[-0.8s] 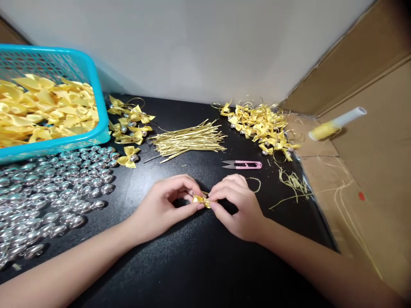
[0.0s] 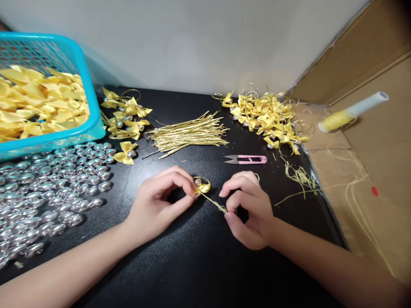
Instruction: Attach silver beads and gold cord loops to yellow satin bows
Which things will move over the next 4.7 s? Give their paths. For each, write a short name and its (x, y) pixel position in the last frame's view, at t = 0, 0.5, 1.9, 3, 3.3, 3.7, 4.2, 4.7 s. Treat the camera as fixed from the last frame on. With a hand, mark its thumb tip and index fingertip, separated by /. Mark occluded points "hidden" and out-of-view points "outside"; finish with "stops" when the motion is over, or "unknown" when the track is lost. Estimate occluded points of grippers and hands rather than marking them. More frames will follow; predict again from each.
yellow satin bow with gold cord loop: (202, 188) (205, 192) (185, 165) (188, 202) (185, 195) (186, 194) (183, 193) (180, 202)
length of gold cord: (222, 208) (256, 180) (204, 169) (201, 167) (200, 167) (194, 169) (192, 168) hidden
left hand: (194, 192)/(193, 199) (196, 196)/(195, 205) (185, 163)/(191, 150) (196, 180)/(198, 207) (187, 174)/(194, 197) (187, 176)/(201, 192) (184, 175)/(197, 194) (193, 182)/(195, 210)
right hand: (230, 212)/(234, 220) (208, 203)/(210, 199) (212, 178)/(212, 182) (211, 149)/(209, 150) (199, 175)/(197, 179) (202, 175)/(192, 172) (203, 173)/(192, 168) (196, 177)/(195, 183)

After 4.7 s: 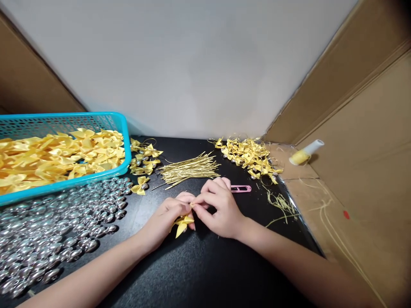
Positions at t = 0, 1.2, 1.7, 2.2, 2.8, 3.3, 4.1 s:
yellow satin bow with gold cord loop: (183, 223) (197, 209) (194, 210) (197, 208) (200, 201) (196, 199) (202, 211)
length of gold cord: hidden (203, 197) (203, 200) (210, 194) (213, 200) (204, 206) (230, 182)
left hand: (193, 207)/(194, 230) (191, 211)/(199, 203) (194, 215)/(200, 205) (191, 210)/(195, 210) (187, 195)/(189, 192) (190, 202)/(194, 195) (199, 207)/(201, 211)
right hand: (195, 203)/(195, 209) (212, 189)/(213, 198) (208, 193)/(209, 203) (220, 181)/(224, 192) (229, 191)/(235, 203) (213, 208)/(222, 219) (265, 154)/(269, 165)

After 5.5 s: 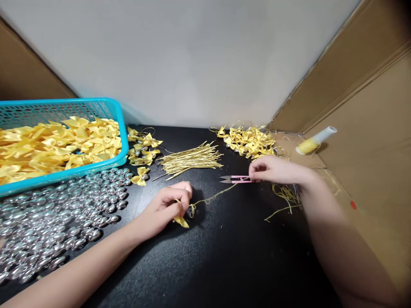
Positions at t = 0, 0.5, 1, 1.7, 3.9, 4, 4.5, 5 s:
yellow satin bow with gold cord loop: (180, 219) (169, 206) (169, 204) (161, 201) (130, 179) (148, 181) (188, 200) (189, 216)
pink thread snips: (238, 179) (234, 179) (238, 174) (202, 221) (173, 243) (175, 241) (178, 242) (187, 238)
left hand: (184, 207)/(176, 221) (178, 191)/(172, 207) (176, 189)/(168, 205) (171, 183)/(161, 200) (142, 150)/(132, 180) (153, 156)/(147, 181) (184, 188)/(184, 204) (190, 205)/(189, 221)
right hand: (251, 178)/(253, 182) (242, 177)/(242, 170) (237, 176)/(243, 175) (200, 202)/(193, 227) (169, 253)/(178, 238) (171, 251)/(178, 238) (176, 249)/(174, 237) (197, 202)/(195, 208)

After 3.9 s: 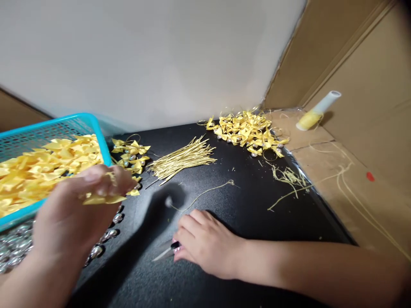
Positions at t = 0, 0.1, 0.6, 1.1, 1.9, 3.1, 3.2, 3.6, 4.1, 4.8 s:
yellow satin bow with gold cord loop: (103, 198) (125, 196) (174, 207) (176, 224) (180, 230) (161, 214) (153, 190) hidden (123, 112) (133, 132)
pink thread snips: (173, 249) (175, 246) (178, 247) (183, 244) (183, 244) (183, 244) (183, 244) hidden hidden hidden
left hand: (111, 164)/(107, 198) (125, 168)/(125, 195) (167, 196)/(171, 211) (176, 212)/(178, 229) (182, 218)/(181, 238) (159, 196)/(163, 217) (147, 175)/(150, 200) unknown
right hand: (171, 259)/(180, 242) (173, 257)/(180, 242) (177, 254)/(175, 242) (184, 208)/(181, 215) (188, 213)/(190, 217) (216, 144)/(212, 148) (211, 111)/(198, 102) unknown

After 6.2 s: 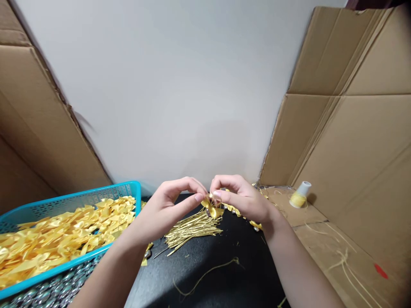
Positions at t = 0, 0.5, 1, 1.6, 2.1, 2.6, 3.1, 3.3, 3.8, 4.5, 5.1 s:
yellow satin bow with gold cord loop: (214, 208) (209, 209) (210, 204) (213, 208) (216, 196) (204, 187) (208, 195) (209, 195) (201, 193) stops
left hand: (205, 195)/(205, 202) (196, 205)/(191, 217) (202, 200)/(198, 206) (224, 208)/(219, 211) (216, 198)/(217, 202) (213, 186)/(210, 178) (218, 193)/(216, 197) (217, 191)/(215, 196) (211, 193)/(212, 196) (204, 181)/(205, 195) (203, 180)/(202, 195)
right hand: (212, 196)/(217, 203) (214, 193)/(223, 201) (220, 188)/(228, 196) (215, 195)/(221, 202) (221, 183)/(227, 190) (217, 189)/(224, 198) (216, 182)/(218, 190) (216, 183)/(216, 186) (215, 189)/(220, 191) (210, 185)/(216, 188) (214, 183)/(209, 190)

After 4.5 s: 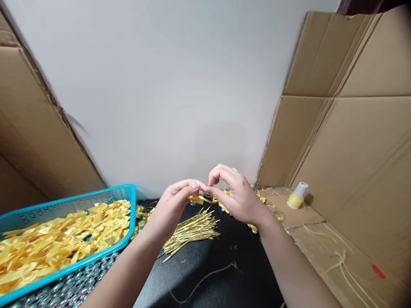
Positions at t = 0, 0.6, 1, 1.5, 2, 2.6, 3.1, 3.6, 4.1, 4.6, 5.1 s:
yellow satin bow with gold cord loop: (196, 199) (198, 199) (200, 202) (194, 217) (189, 235) (202, 220) (213, 265) (217, 269) (217, 265) (218, 270) (212, 274)
left hand: (200, 184)/(201, 198) (198, 183)/(197, 199) (200, 189)/(204, 205) (200, 199)/(196, 221) (200, 208)/(186, 230) (207, 202)/(206, 221) (218, 251)/(224, 262) (213, 260)/(221, 260) (214, 270)/(229, 256) (215, 271)/(227, 264) (219, 275)/(226, 264)
right hand: (206, 188)/(212, 191) (209, 186)/(204, 194) (209, 186)/(200, 193) (204, 193)/(200, 201) (203, 210)/(208, 214) (209, 201)/(213, 209) (221, 246)/(227, 253) (228, 264)/(231, 273) (228, 259)/(232, 269) (228, 263)/(231, 269) (228, 264)/(230, 271)

